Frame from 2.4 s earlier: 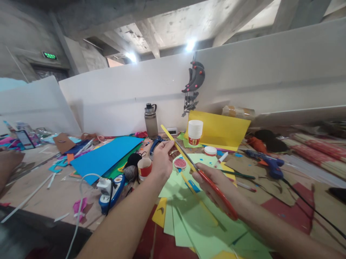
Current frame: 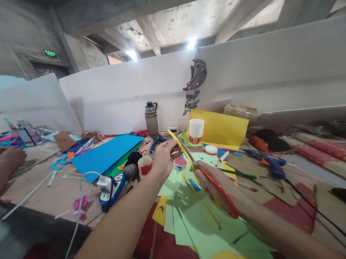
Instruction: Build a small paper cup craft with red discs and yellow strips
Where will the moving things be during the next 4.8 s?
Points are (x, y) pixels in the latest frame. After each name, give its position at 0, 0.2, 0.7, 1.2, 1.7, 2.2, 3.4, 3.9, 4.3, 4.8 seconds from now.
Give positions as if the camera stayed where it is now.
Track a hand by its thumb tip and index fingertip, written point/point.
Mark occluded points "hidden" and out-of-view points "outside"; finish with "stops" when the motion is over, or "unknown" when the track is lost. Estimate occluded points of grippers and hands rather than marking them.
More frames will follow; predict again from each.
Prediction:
long yellow paper strip: (183, 150) (184, 150) (184, 151) (184, 153) (186, 156) (187, 157) (191, 164) stops

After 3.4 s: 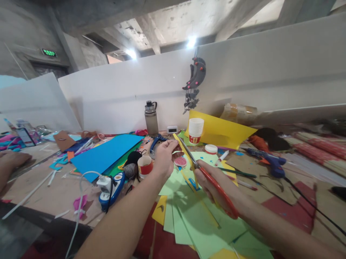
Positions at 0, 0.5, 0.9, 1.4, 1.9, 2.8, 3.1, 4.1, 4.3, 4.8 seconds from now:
long yellow paper strip: (191, 163) (191, 164) (191, 166) (191, 166) (192, 168) (195, 173) (195, 176) (198, 183) stops

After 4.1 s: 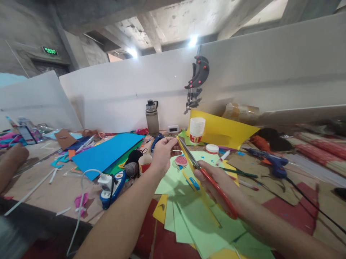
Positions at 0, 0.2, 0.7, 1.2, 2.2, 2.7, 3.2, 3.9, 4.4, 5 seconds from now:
red and yellow handled scissors: (202, 170) (202, 170) (202, 170) (203, 170) (203, 170) (212, 165) stops
long yellow paper strip: (200, 183) (199, 183) (200, 183) (201, 183) (204, 187) (189, 207) (177, 206) stops
cup base with red disc and blue tabs: (182, 161) (182, 161) (182, 161) (182, 161) (182, 161) (182, 161) (182, 161) (181, 157) (189, 154) (196, 156)
left hand: (179, 138)/(179, 141) (179, 137)/(179, 140) (180, 139)/(179, 141) (182, 141)/(182, 143) (182, 141)/(182, 143) (188, 168)/(186, 167) (185, 164)/(179, 163) (185, 165)/(186, 147) (197, 162)/(189, 142) (185, 141)/(196, 149)
right hand: (192, 169)/(199, 176) (191, 170)/(199, 175) (191, 173)/(196, 175) (193, 170)/(197, 176) (191, 172)/(200, 177) (207, 164)/(212, 161) (207, 164)/(209, 164) (198, 185)/(195, 181) (203, 154)/(198, 156) (200, 154)/(199, 162)

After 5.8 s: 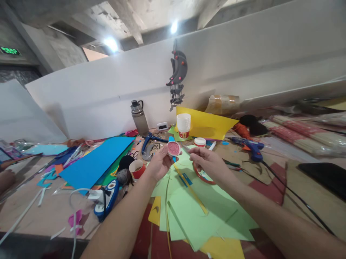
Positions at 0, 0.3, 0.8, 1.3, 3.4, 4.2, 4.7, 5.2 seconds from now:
cup base with red disc and blue tabs: (174, 149) (165, 145) (161, 144) (162, 145) (164, 145) (168, 145) stops
dark green pencil: (229, 163) (229, 163) hidden hidden (215, 149) (187, 129) (185, 138) (187, 138)
left hand: (167, 144)/(173, 145) (157, 140)/(166, 142) (153, 139)/(163, 141) (154, 140)/(164, 142) (157, 140)/(166, 142) (161, 142)/(169, 141) stops
right hand: (190, 154)/(188, 153) (194, 151)/(192, 152) (195, 151)/(193, 152) (200, 147)/(198, 147) (216, 151)/(215, 148) (175, 133)/(173, 135) (172, 140)/(173, 141) (173, 140)/(174, 142)

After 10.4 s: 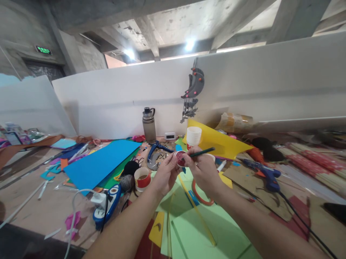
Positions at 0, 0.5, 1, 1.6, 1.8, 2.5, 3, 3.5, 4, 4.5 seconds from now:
dark green pencil: (201, 153) (220, 151) (203, 157) (200, 158) (201, 157) (204, 156) (205, 155) (209, 155) (209, 154) (203, 157)
left hand: (177, 156)/(182, 153) (168, 151)/(177, 153) (169, 153)/(176, 153) (172, 155)/(178, 152) (173, 155)/(179, 152) (176, 157)/(180, 151) (176, 157)/(178, 150) (176, 157)/(178, 150) (178, 160)/(176, 151) (173, 155)/(177, 147)
right hand: (184, 154)/(186, 160) (200, 147)/(199, 150) (185, 156)/(185, 157) (183, 157)/(183, 160) (183, 156)/(183, 160) (186, 154)/(185, 157) (187, 153)/(188, 156) (191, 152)/(191, 153) (191, 152)/(191, 154) (187, 156)/(186, 158)

